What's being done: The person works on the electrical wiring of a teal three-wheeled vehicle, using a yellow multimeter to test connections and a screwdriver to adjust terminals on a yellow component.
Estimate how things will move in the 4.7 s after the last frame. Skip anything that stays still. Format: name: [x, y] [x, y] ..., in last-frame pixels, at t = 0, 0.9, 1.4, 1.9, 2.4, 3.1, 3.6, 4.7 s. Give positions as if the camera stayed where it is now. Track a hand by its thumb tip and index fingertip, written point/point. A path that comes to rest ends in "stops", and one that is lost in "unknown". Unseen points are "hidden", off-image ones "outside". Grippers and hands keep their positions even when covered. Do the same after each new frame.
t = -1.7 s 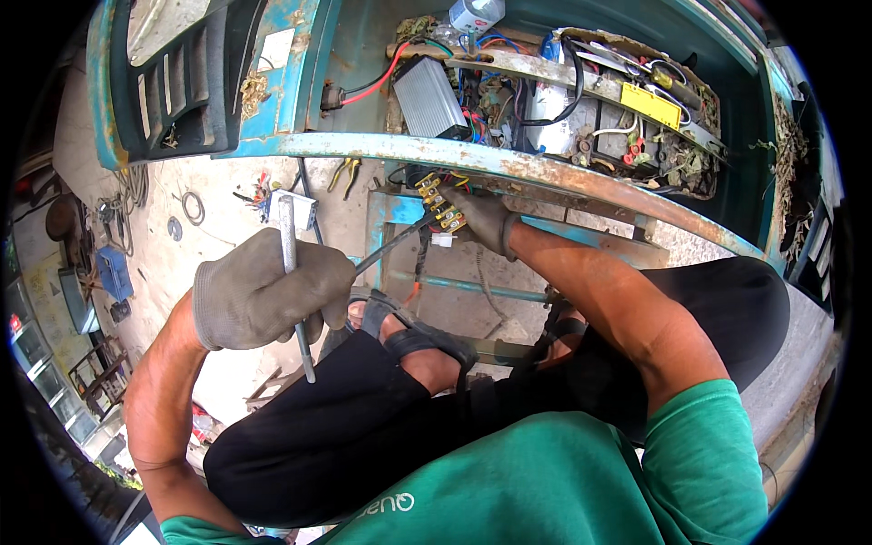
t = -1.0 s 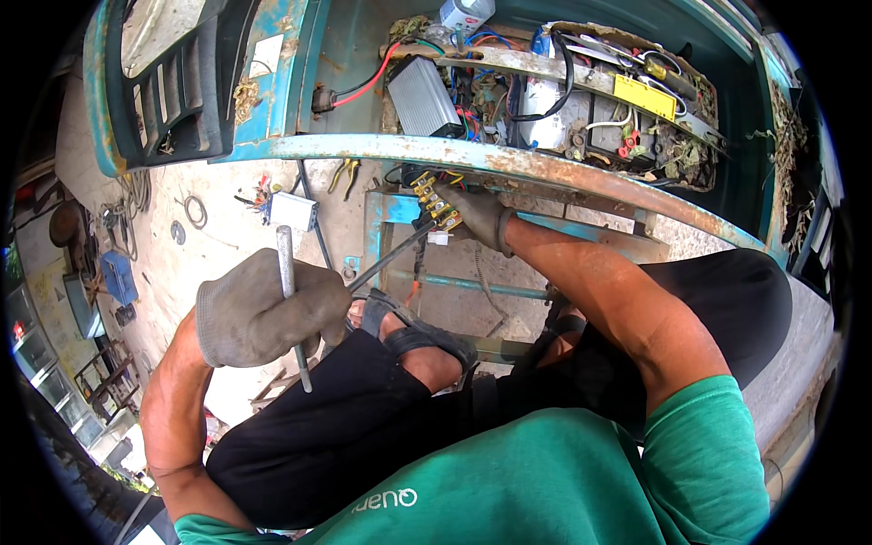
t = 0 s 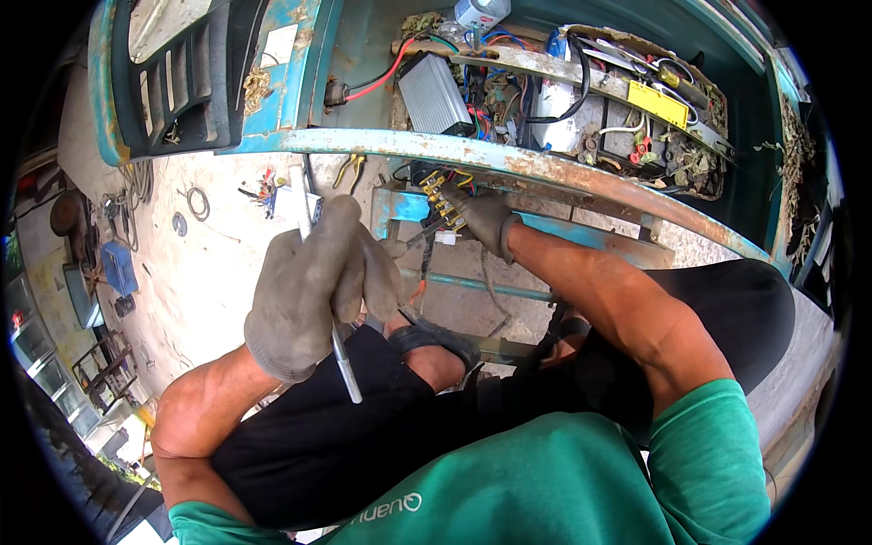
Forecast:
metal T-handle socket wrench: [349, 279] [321, 291] [365, 307] [360, 279] [354, 275] [368, 274] [373, 268] [337, 274]
left hand: [310, 192]/[339, 273] [248, 217]/[313, 339] [393, 324]/[365, 358] [356, 244]/[374, 304] [345, 264]/[390, 238] [347, 283]/[383, 223] [387, 260]/[356, 253] [366, 273]/[379, 250]

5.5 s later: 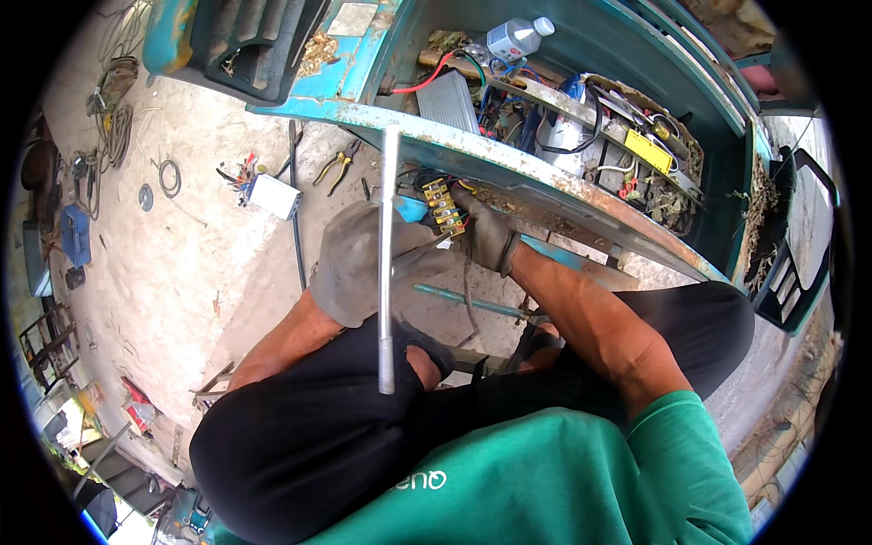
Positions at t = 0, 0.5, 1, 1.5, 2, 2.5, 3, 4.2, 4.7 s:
metal T-handle socket wrench: [398, 262] [409, 245] [392, 256] [378, 250] [359, 226] [352, 230] [346, 231] [388, 265] [397, 222]
left hand: [424, 269]/[433, 255] [433, 262]/[437, 244] [435, 266]/[437, 245] [426, 256]/[424, 241] [378, 219]/[387, 215] [374, 239]/[380, 219] [381, 238]/[386, 225] [428, 264]/[433, 245] [418, 229]/[428, 202]

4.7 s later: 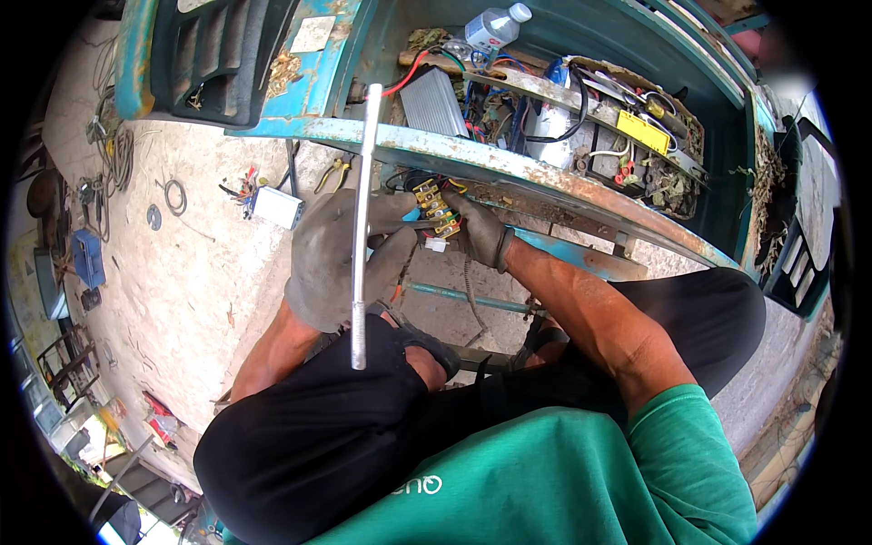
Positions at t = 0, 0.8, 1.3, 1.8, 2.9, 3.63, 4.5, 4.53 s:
metal T-handle socket wrench: [373, 232] [338, 243] [321, 233] [301, 229] [343, 255] [347, 259] [314, 249] [308, 249]
left hand: [397, 236]/[401, 209] [389, 234]/[396, 228] [363, 218]/[372, 214] [331, 222]/[344, 206] [375, 253]/[371, 233] [380, 249]/[388, 225] [357, 235]/[365, 226] [354, 234]/[362, 225]

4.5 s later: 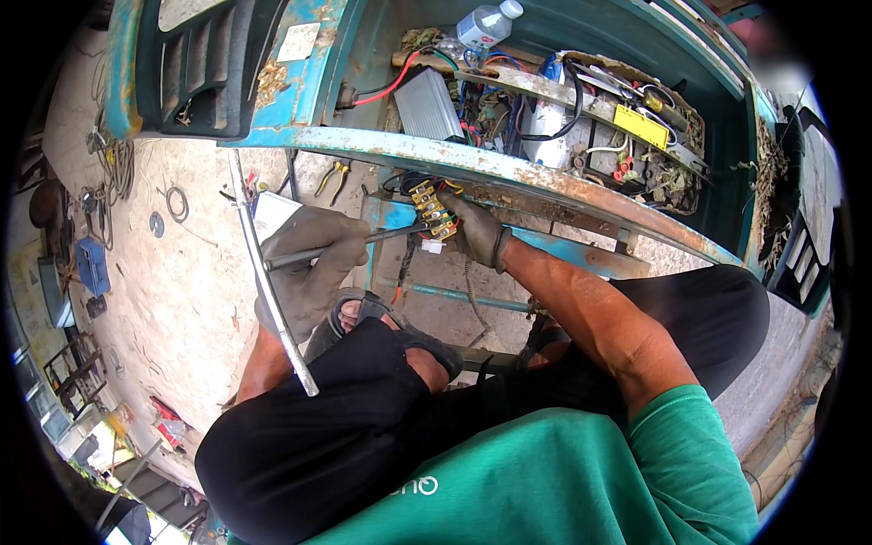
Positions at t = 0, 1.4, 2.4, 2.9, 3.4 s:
metal T-handle socket wrench: [305, 255] [325, 241] [320, 219] [300, 230] [256, 172]
left hand: [350, 239]/[358, 230] [370, 234]/[377, 218] [371, 208]/[374, 189] [353, 219]/[366, 210] [296, 181]/[303, 167]

